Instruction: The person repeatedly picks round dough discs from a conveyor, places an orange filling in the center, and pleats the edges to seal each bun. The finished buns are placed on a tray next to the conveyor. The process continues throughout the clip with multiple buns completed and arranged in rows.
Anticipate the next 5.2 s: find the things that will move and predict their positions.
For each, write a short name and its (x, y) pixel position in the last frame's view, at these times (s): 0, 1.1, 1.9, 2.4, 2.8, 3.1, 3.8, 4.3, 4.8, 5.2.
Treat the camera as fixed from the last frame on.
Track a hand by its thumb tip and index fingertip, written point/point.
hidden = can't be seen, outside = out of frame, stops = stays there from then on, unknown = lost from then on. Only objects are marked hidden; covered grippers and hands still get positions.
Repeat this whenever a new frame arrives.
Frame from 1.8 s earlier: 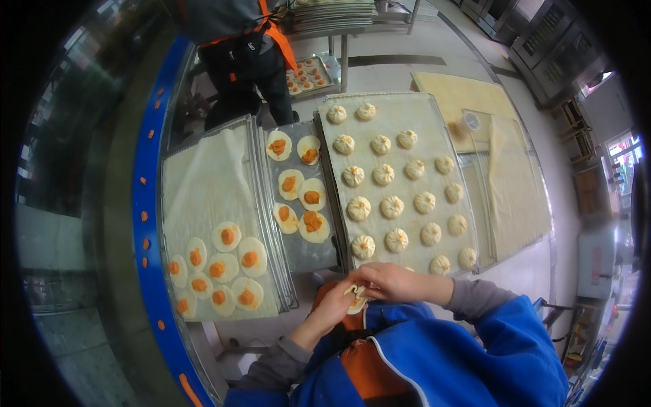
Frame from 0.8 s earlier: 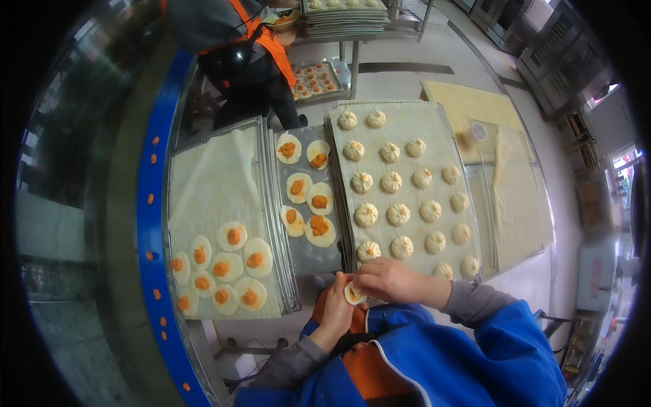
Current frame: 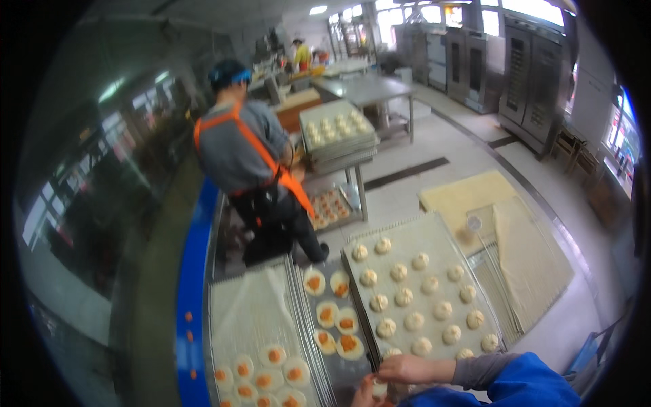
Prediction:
pleated white bun with orange filling: (379, 389) (377, 389) (371, 388) (332, 403) outside outside outside (318, 405) (329, 396) (358, 384)
left hand: (363, 374)/(379, 370) (359, 375)/(378, 376) (348, 381)/(371, 377) (314, 392)/(335, 390) (307, 401)/(324, 401) (307, 405)/(323, 406) (300, 401)/(318, 400) (296, 398)/(315, 397) (308, 389)/(334, 385) (331, 377)/(362, 377)
right hand: (384, 383)/(376, 379) (394, 389)/(379, 381) (381, 386)/(378, 381) (336, 402)/(328, 397) (313, 379)/(310, 375) (311, 366)/(309, 363) (313, 365)/(315, 364) (312, 367)/(316, 370) (333, 393)/(329, 388) (371, 386)/(364, 377)

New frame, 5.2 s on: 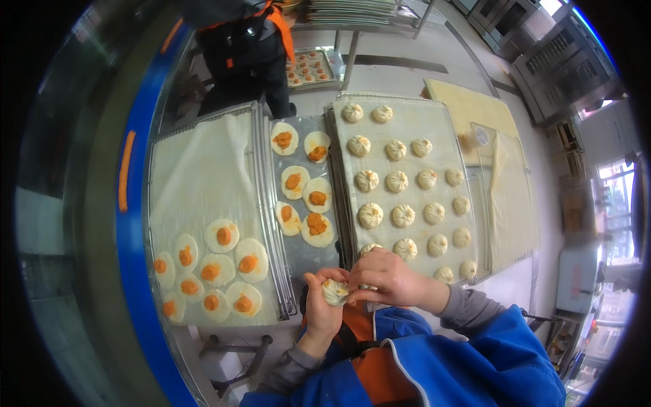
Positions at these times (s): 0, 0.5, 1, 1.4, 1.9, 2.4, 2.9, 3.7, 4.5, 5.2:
pleated white bun with orange filling: (335, 291) (389, 277) (399, 265) (424, 247) (441, 150) (447, 148) stops
dough wrapper with orange filling: (317, 229) (317, 229) (317, 229) (317, 229) (317, 229) (312, 235) (315, 235) (335, 291) (343, 303) (360, 304)
left hand: (299, 276)/(338, 279) (357, 252)/(392, 261) (364, 241)/(399, 255) (398, 215)/(418, 219) (290, 224)/(293, 220) (307, 228)/(301, 233) (320, 233)/(310, 227) (317, 286)/(325, 273) (349, 302)/(336, 290) (360, 306)/(356, 294)
right hand: (355, 299)/(350, 285) (399, 269)/(397, 260) (420, 271)/(416, 262) (430, 262)/(427, 227) (439, 160)/(441, 139) (379, 210)/(368, 192) (343, 237)/(331, 222) (344, 277)/(342, 274) (355, 295)/(353, 290) (370, 302)/(366, 295)

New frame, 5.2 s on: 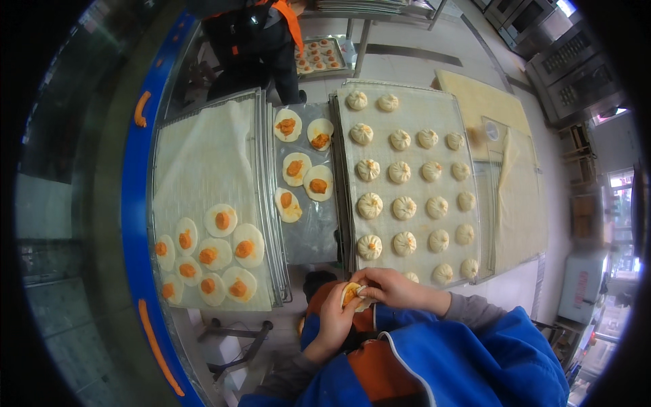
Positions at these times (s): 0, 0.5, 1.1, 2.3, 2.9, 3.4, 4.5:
left hand: (354, 298)/(351, 286) (358, 294)/(354, 273) (353, 298)/(357, 283) (352, 301)/(354, 280) (347, 297)/(348, 279) (350, 301)/(348, 281) (325, 279)/(349, 277)

